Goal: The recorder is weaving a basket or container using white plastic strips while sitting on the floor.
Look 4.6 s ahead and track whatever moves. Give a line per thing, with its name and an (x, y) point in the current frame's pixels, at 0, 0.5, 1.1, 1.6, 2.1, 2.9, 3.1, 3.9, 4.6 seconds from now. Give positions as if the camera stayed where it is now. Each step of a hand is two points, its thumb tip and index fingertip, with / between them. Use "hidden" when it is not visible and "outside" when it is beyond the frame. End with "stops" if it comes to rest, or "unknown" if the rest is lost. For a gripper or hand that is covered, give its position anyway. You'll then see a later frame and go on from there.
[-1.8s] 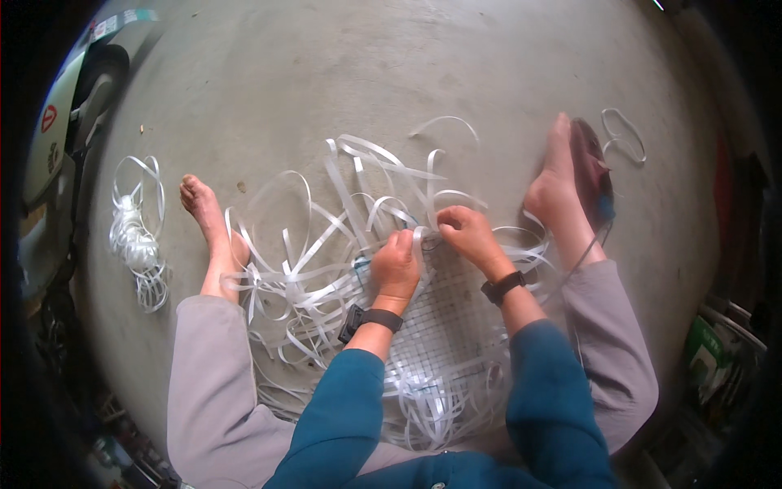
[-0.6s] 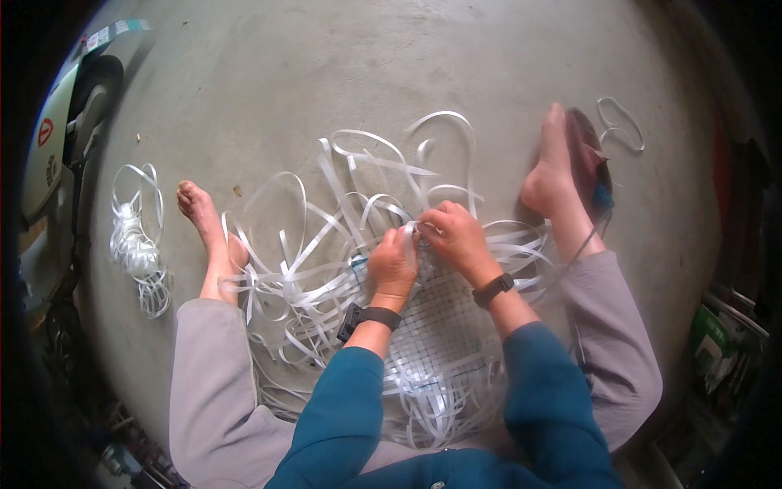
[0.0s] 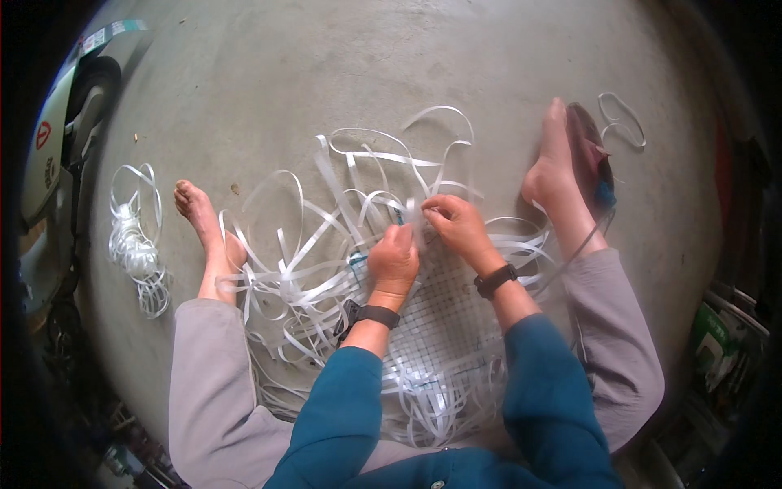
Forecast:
left hand: (418, 236)/(414, 229) (420, 233)/(413, 231) (421, 231)/(412, 231) (427, 231)/(412, 231) (429, 231)/(412, 232) (428, 232)/(422, 234) (436, 233)/(431, 234) (438, 228)/(433, 225) (439, 226)/(432, 226)
right hand: (428, 215)/(428, 210) (453, 212)/(448, 206) (430, 219)/(432, 215) (445, 216)/(451, 216) (452, 222)/(447, 215) (455, 229)/(448, 219) (457, 229)/(450, 219) (454, 229)/(449, 223) (458, 224)/(457, 219)

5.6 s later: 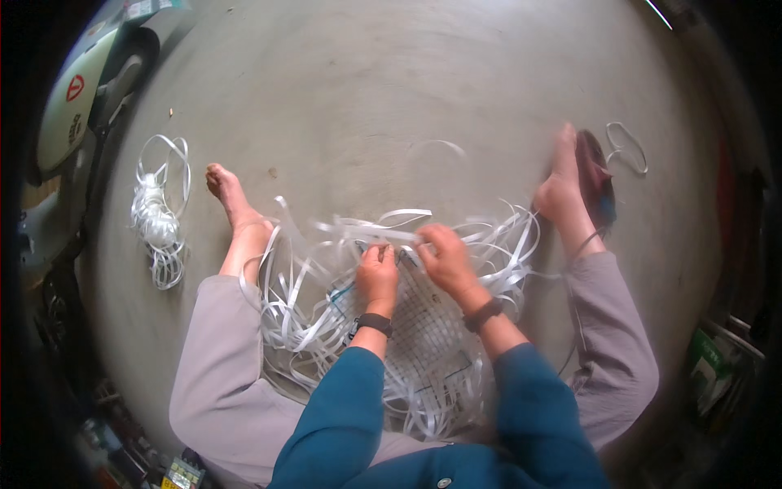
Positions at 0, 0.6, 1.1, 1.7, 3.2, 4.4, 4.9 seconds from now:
left hand: (390, 248)/(386, 249) (397, 246)/(395, 246) (405, 243)/(402, 243) (403, 247)/(402, 246) (410, 248)/(405, 243) stops
right hand: (420, 245)/(421, 241) (517, 186)/(509, 191) (556, 144)/(562, 129) (422, 242)/(423, 239) (414, 234)/(419, 232) (425, 236)/(426, 234) (423, 243)/(429, 242)

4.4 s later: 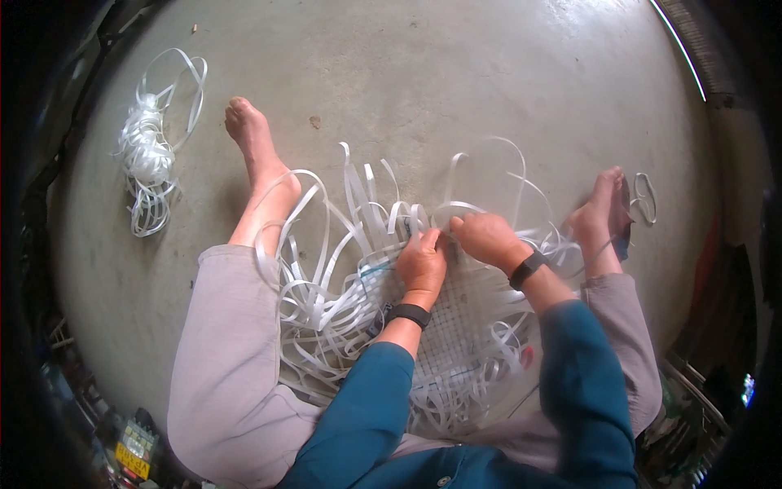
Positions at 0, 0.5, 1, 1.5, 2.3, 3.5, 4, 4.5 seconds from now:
partly woven white plastic strip basket: (441, 318) (441, 316) (441, 316) (447, 322) (443, 323) (425, 322) (419, 321) (410, 323)
right hand: (463, 233)/(464, 231) (463, 241)/(468, 241) (463, 236)/(467, 237) (460, 239)/(458, 243) (461, 253)/(458, 256) (452, 254)/(453, 255) (449, 252)/(450, 254) (446, 259)/(448, 263)

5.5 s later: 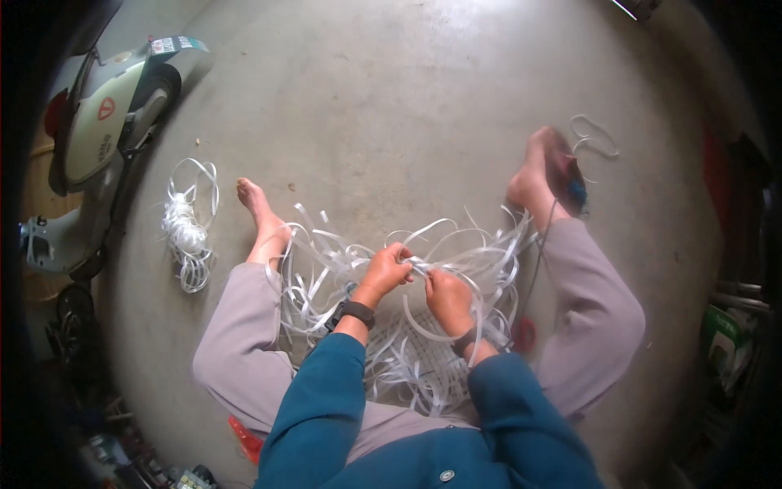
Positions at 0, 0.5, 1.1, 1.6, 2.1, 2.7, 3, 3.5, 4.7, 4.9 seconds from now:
partly woven white plastic strip basket: (406, 330) (412, 336) (418, 341) (420, 342) (423, 342) (421, 344) (423, 345) (426, 344) (419, 338) (415, 338)
left hand: (412, 266)/(412, 258) (409, 276)/(410, 266) (412, 283)/(412, 272) (413, 283)/(413, 273) (413, 284)/(413, 276) (414, 285)/(414, 281) (415, 284)/(415, 282) (418, 283)/(417, 280) (398, 262)/(397, 264) (392, 259)/(389, 261)
right hand: (429, 281)/(433, 279) (435, 281)/(438, 267) (427, 272)/(424, 274) (423, 275)/(426, 275) (423, 280)/(426, 281) (416, 281)/(418, 280) (415, 279)/(415, 276) (418, 274)/(417, 270) (428, 255)/(425, 251) (414, 282)/(411, 279)

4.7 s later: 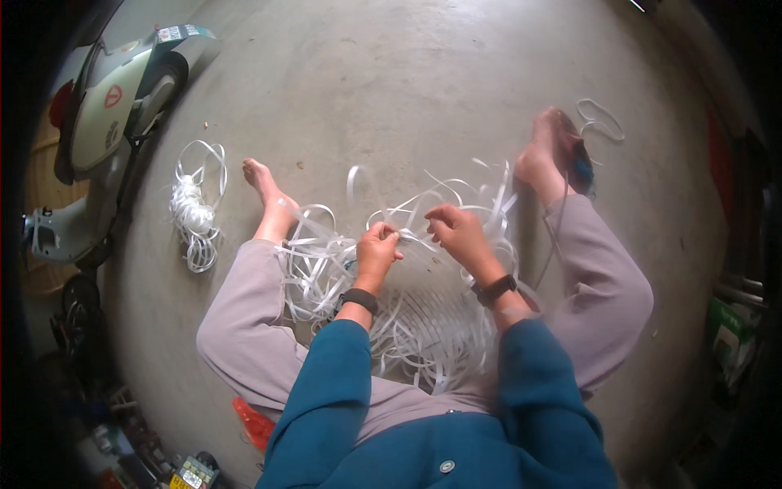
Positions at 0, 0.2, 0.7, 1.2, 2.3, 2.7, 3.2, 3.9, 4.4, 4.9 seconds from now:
right hand: (432, 225)/(428, 221) (417, 252)/(415, 250) (425, 261)/(424, 248) (431, 246)/(429, 237) (419, 243)/(422, 244) (423, 229)/(425, 228) (429, 234)/(421, 226) (426, 238)/(426, 237) (412, 244)/(415, 244) (437, 229)/(439, 231)

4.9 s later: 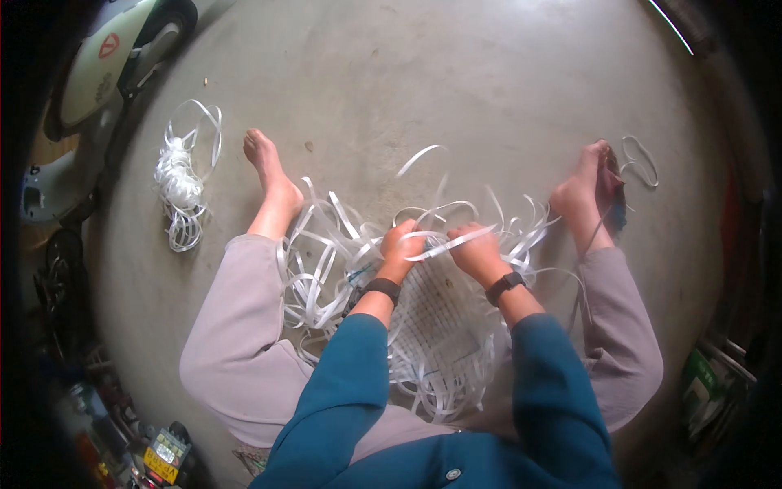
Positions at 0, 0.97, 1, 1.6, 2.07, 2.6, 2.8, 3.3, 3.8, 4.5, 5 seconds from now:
right hand: (456, 244)/(457, 246) (440, 251)/(449, 252) (439, 250)/(448, 251) (440, 239)/(450, 245) (439, 239)/(448, 245) (436, 239)/(446, 245) (437, 238)/(447, 245) (436, 250)/(442, 253) (433, 273)/(433, 271) (452, 248)/(444, 244) (461, 243)/(453, 238)

